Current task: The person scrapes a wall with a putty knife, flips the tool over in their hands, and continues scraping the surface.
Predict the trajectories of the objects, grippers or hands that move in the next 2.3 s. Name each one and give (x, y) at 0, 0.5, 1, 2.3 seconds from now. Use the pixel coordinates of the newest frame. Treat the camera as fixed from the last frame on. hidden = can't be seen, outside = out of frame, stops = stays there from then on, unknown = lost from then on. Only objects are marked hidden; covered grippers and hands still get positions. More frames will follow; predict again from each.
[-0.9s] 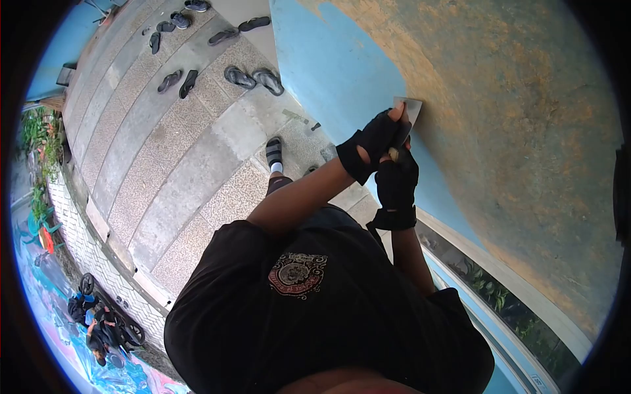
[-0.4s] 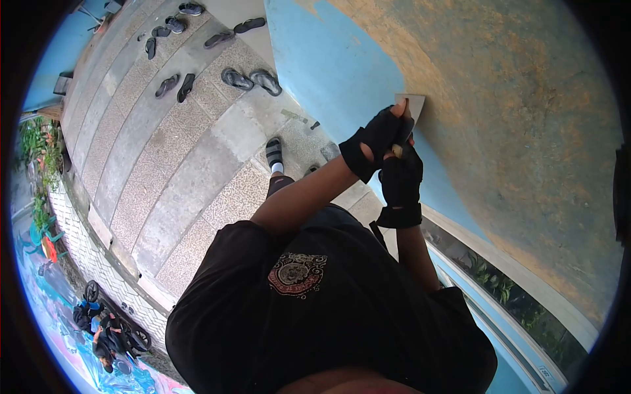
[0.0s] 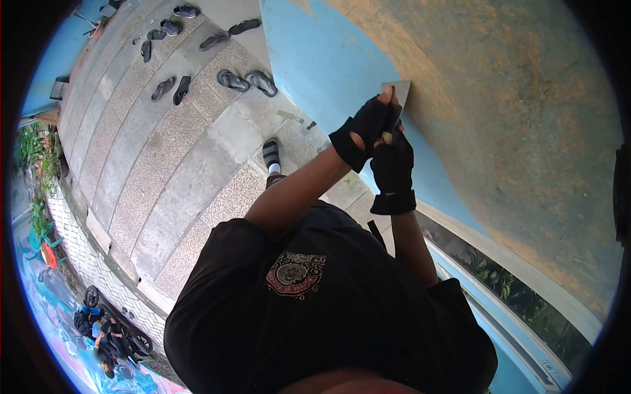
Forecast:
metal putty knife: (395, 102) (396, 103) (400, 108) (406, 111)

